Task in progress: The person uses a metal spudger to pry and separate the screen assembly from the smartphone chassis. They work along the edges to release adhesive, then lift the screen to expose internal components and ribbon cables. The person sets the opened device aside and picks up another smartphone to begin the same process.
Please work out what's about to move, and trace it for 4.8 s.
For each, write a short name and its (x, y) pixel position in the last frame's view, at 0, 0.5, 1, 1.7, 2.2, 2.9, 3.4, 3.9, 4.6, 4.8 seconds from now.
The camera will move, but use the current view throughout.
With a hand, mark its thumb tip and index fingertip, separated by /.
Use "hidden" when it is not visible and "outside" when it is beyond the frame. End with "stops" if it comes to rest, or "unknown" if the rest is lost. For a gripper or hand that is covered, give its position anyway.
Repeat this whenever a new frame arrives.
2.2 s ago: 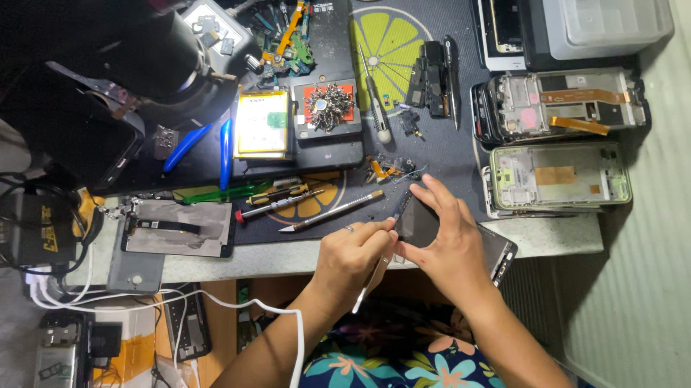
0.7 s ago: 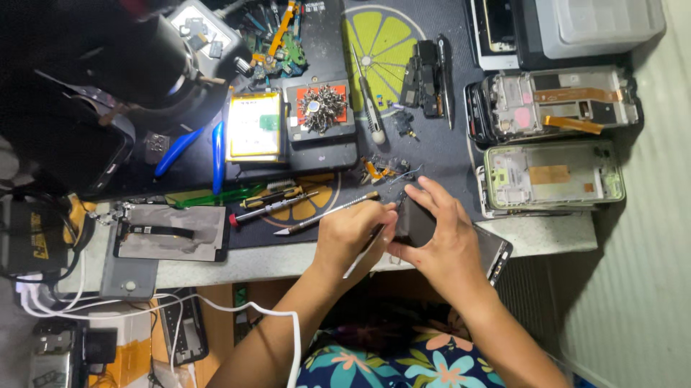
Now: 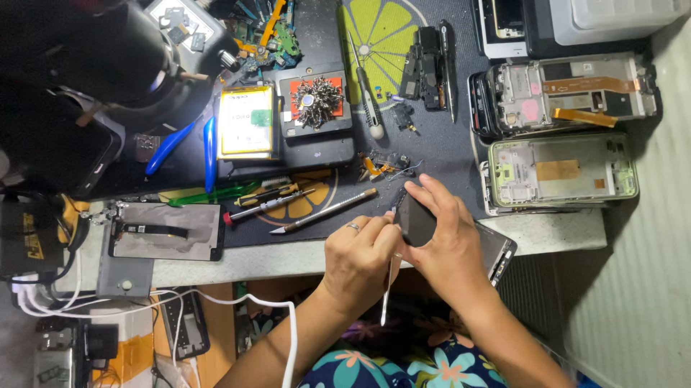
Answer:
metal spudger: (389, 276) (372, 275) (387, 267) (371, 273) (368, 255) (362, 272) (372, 260) (366, 274) stops
left hand: (396, 238)/(392, 235) (393, 236)/(386, 238) (399, 225)/(395, 224) (388, 241)/(389, 235) (393, 219)/(385, 224) (390, 237)/(381, 237) (392, 222)/(384, 227) (391, 233)/(382, 236) stops

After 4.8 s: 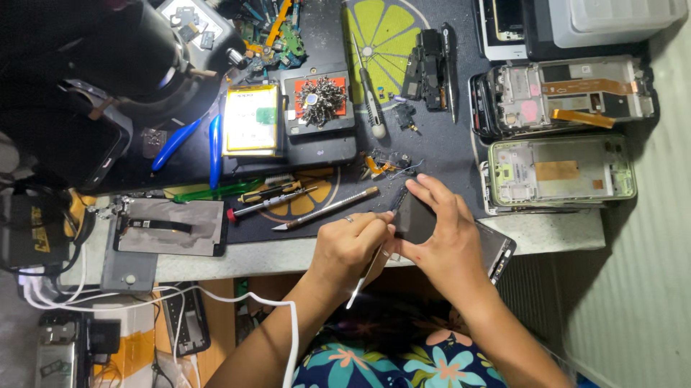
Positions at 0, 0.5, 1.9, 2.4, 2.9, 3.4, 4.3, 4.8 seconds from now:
metal spudger: (369, 266) (373, 269) (380, 265) (394, 266) (377, 267) (383, 254) (378, 249) (370, 266)
left hand: (389, 233)/(384, 232) (394, 223)/(386, 228) (398, 220)/(391, 221) (401, 228)/(396, 222) (392, 236)/(388, 230) (397, 215)/(395, 207) (397, 213)/(391, 217) (393, 228)/(386, 230)
right hand: (384, 241)/(424, 177) (388, 237)/(424, 178) (390, 226)/(427, 176) (395, 234)/(425, 180) (387, 237)/(426, 181) (393, 238)/(423, 183) (388, 240)/(424, 182) (387, 237)/(426, 181)

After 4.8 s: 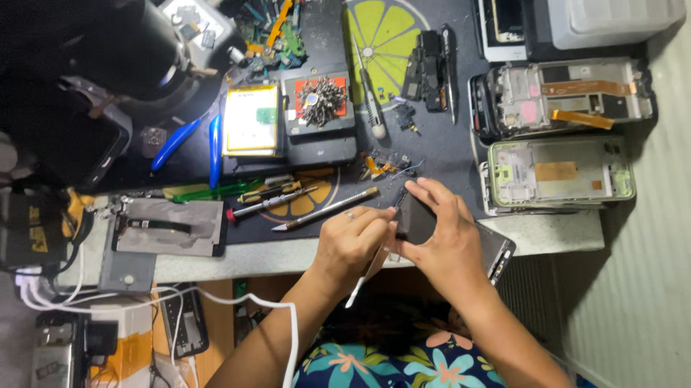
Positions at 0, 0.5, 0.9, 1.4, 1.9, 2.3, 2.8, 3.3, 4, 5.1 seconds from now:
metal spudger: (368, 266) (373, 246) (368, 264) (376, 256) (366, 257) (372, 281) (373, 283) (373, 279) (370, 275) (375, 267)
left hand: (391, 228)/(384, 230) (396, 206)/(388, 214) (387, 237)/(386, 230) (394, 230)/(391, 224) (393, 215)/(383, 220) (389, 240)/(387, 238) (389, 250)/(388, 241) (388, 243)/(390, 238) (394, 238)/(387, 237) (395, 236)/(389, 228)
right hand: (386, 237)/(425, 181) (387, 242)/(424, 181) (385, 238)/(424, 180) (387, 241)/(426, 179) (389, 228)/(427, 178) (412, 207)/(415, 188) (413, 195)/(408, 190) (415, 192)/(411, 184) (476, 254)/(477, 258) (399, 253)/(417, 207)

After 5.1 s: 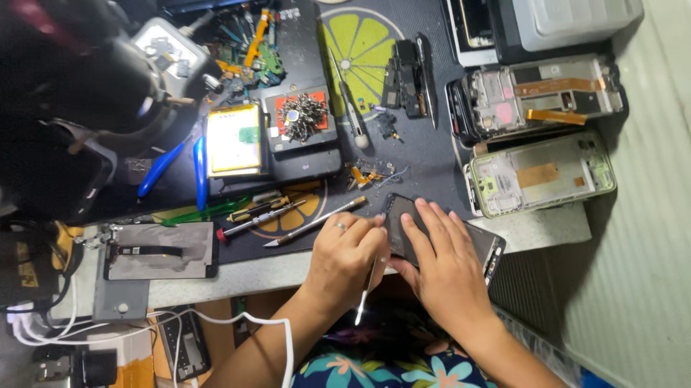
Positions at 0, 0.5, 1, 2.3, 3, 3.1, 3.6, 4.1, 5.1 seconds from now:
metal spudger: (368, 279) (376, 262) (374, 262) (382, 281) (377, 278) (376, 281) (375, 269) (368, 281) (361, 274)
left hand: (386, 247)/(379, 239) (390, 229)/(385, 226) (387, 232)/(383, 229) (391, 234)/(384, 235) (391, 232)/(386, 232) (390, 237)/(383, 237) (389, 232)/(383, 229) (385, 247)/(384, 238) (382, 238)/(379, 238)
right hand: (392, 262)/(406, 216) (394, 262)/(407, 219) (393, 261)/(407, 219) (395, 255)/(409, 215) (394, 258)/(409, 215) (393, 258)/(408, 216) (391, 257)/(409, 216) (391, 256)/(408, 215) (388, 262)/(394, 206)

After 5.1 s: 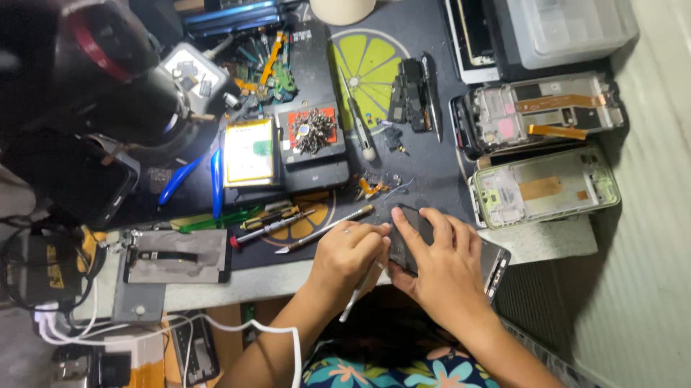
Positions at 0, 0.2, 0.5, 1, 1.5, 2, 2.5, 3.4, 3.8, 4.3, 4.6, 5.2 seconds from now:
metal spudger: (364, 278) (366, 282) (365, 287) (365, 288) (359, 290) (355, 289) (355, 289) (356, 290) (357, 288) (359, 301) stops
left hand: (385, 243)/(382, 244) (386, 249)/(382, 245) (385, 258)/(386, 245) (386, 258)/(384, 249) (382, 256)/(377, 253) (379, 254)/(374, 253) (380, 249)/(373, 255) (382, 247)/(371, 257) (381, 247)/(370, 257) (383, 260)/(375, 267) (383, 264)/(378, 265) (383, 265)/(381, 262)
right hand: (390, 268)/(397, 214) (391, 266)/(398, 218) (389, 267)/(399, 212) (391, 266)/(400, 210) (392, 264)/(397, 212) (396, 266)/(397, 213) (396, 266)/(405, 211) (395, 266)/(395, 222) (399, 266)/(410, 213) (398, 231)/(396, 218) (402, 233)/(397, 224) (399, 237)/(402, 227)

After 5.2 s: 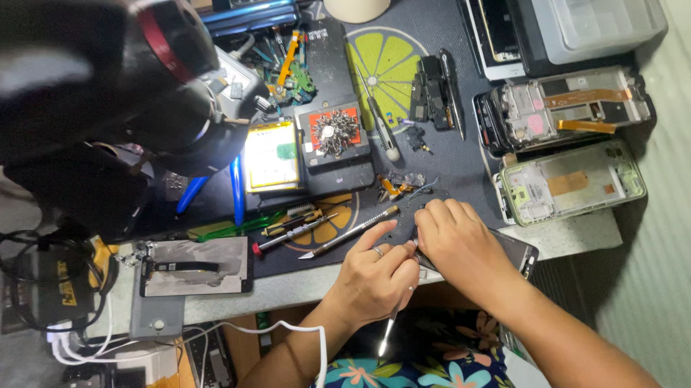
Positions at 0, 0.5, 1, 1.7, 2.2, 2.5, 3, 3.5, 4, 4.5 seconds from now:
metal spudger: (394, 310) (392, 307) (377, 292) (391, 285) (396, 292) (397, 294) (401, 293) (399, 291) (400, 288) (407, 305)
left hand: (413, 271)/(411, 267) (412, 263)/(405, 272) (405, 248)/(401, 251) (413, 246)/(410, 246) (414, 253)/(408, 255) (415, 258)/(409, 257) (416, 259)/(411, 263) (418, 246)/(409, 253) (418, 250)/(416, 241) (415, 265)/(407, 261)
right hand: (424, 241)/(427, 230) (501, 219)/(498, 216) (513, 256)/(509, 254) (480, 296)/(501, 258) (428, 254)/(432, 226) (424, 223)/(419, 214) (429, 218)/(427, 208) (562, 324)/(592, 316) (426, 284)/(443, 233) (425, 290)/(421, 246)

